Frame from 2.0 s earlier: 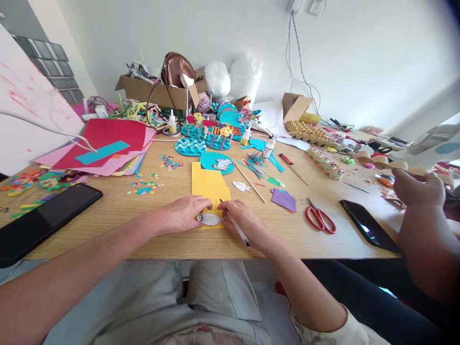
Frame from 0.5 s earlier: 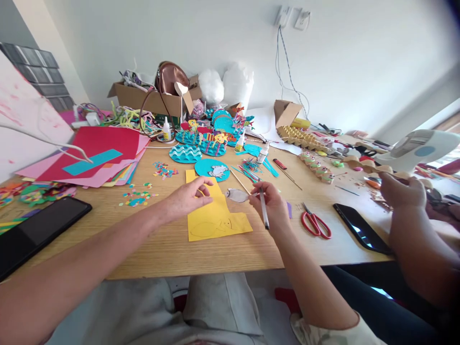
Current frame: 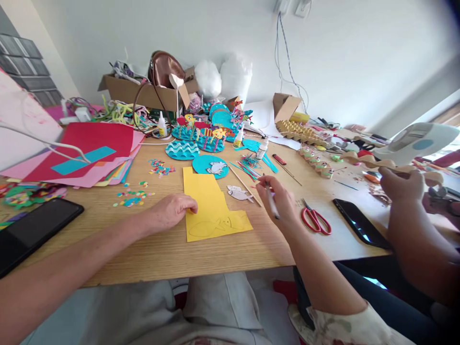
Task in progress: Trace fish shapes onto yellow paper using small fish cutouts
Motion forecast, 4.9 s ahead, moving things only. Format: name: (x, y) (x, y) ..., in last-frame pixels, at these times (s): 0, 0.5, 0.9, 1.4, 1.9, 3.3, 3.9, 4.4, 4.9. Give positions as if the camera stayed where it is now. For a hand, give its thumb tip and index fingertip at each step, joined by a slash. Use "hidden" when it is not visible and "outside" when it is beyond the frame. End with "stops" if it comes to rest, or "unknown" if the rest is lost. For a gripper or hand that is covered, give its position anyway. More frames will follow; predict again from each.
gray pen with black tip: (272, 200) (232, 236) (226, 236) (225, 237) (223, 237) (225, 237) (227, 238) (228, 237) (261, 264)
left hand: (180, 209)/(194, 215) (187, 217)/(192, 222) (192, 237)/(194, 223) (191, 239)/(195, 224) stops
right hand: (259, 187)/(257, 183) (208, 230)/(207, 232) (207, 230)/(205, 233) (206, 231)/(203, 232) (205, 230)/(202, 232) (204, 230)/(203, 232) (207, 234)/(207, 239) (208, 236)/(207, 240) (232, 245)/(229, 246)

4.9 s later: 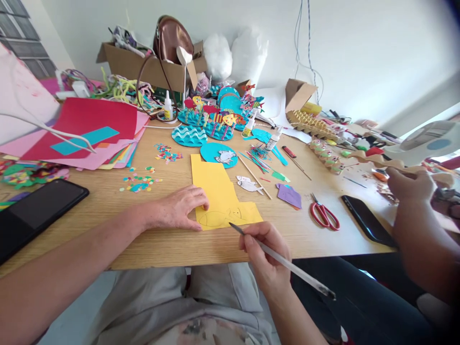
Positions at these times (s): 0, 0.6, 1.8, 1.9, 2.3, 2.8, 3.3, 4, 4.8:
gray pen with black tip: (279, 258) (247, 242) (236, 239) (236, 239) (239, 243) (243, 243) (241, 243) (234, 238) (241, 243)
right hand: (247, 237)/(243, 238) (225, 230)/(222, 231) (219, 228)/(214, 227) (218, 228)/(214, 226) (221, 231)/(217, 232) (223, 231)/(219, 233) (223, 233)/(219, 236) (217, 226)/(213, 225) (221, 232)/(218, 234)

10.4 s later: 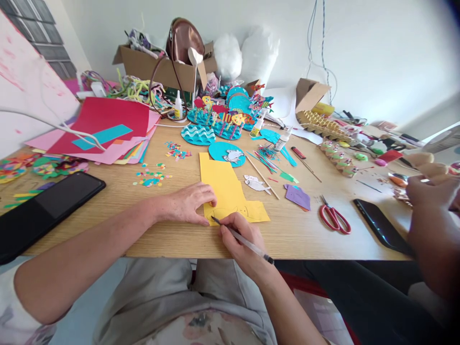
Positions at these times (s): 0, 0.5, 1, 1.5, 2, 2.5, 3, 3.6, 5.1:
gray pen with black tip: (243, 240) (243, 239) (243, 239) (243, 240) (244, 240) (280, 254) (303, 257) (293, 222) (267, 181)
left hand: (207, 225)/(213, 209) (206, 224)/(213, 209) (207, 225)/(213, 210) (207, 224)/(213, 209) (207, 224)/(213, 210) (207, 224)/(212, 209) (205, 198)/(211, 195) (208, 168)/(214, 163) (211, 166)/(215, 166)
right hand: (224, 227)/(221, 227) (224, 227)/(221, 227) (225, 228)/(221, 227) (225, 227)/(221, 227) (225, 228)/(221, 228) (256, 232)/(253, 230) (280, 232)/(271, 231) (286, 213)/(270, 203) (257, 175)/(248, 166)

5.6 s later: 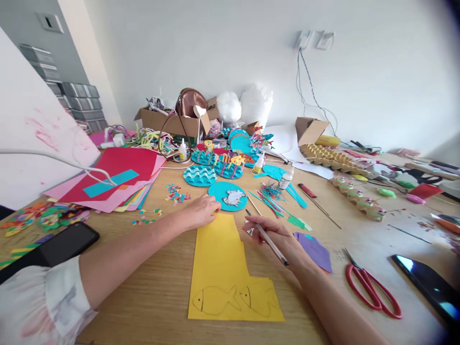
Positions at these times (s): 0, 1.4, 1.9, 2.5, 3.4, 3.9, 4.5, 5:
gray pen with black tip: (267, 238) (278, 221) (277, 220) (280, 219) (282, 216) (258, 226) (224, 251) (225, 259)
striped paper fish cutout: hidden hidden hidden hidden (236, 188) (212, 248) (212, 262) (212, 266)
left hand: (213, 215)/(217, 214) (194, 266)/(211, 250) (224, 209)/(231, 200) (240, 201)/(239, 195) (230, 185)/(238, 185) (207, 246)/(211, 243) (208, 262)/(212, 255) (190, 260)/(194, 265)
right hand: (257, 231)/(245, 218) (274, 217)/(270, 197) (275, 215)/(270, 204) (278, 215)/(273, 204) (280, 213)/(273, 204) (259, 238)/(253, 234) (231, 271)/(225, 265) (234, 275)/(226, 272)

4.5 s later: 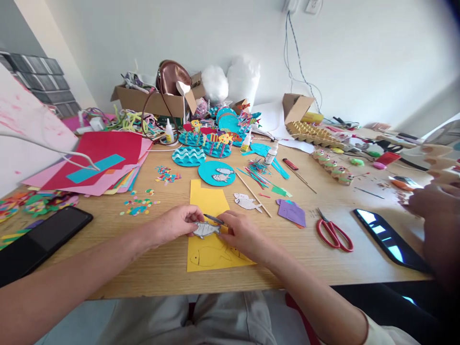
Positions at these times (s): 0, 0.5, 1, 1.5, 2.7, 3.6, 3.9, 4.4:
gray pen with black tip: (215, 219) (216, 225) (214, 228) (217, 225) (247, 196) (248, 175) (251, 178) (264, 174)
small patterned paper fish cutout: (224, 172) (224, 172) (224, 172) (224, 172) (224, 172) (227, 171) (227, 172) (232, 178)
left hand: (201, 228)/(204, 223) (184, 228)/(188, 233) (187, 242)/(195, 244) (188, 240)/(195, 243) (189, 233)/(202, 242) (224, 178)/(223, 173) (225, 176)/(224, 171) (227, 179)/(236, 178)
right hand: (222, 234)/(217, 230) (225, 237)/(218, 235) (223, 238)/(216, 235) (226, 237)/(217, 232) (252, 207)/(250, 203) (243, 187)/(242, 186) (246, 190)/(244, 189) (249, 184)/(250, 183)

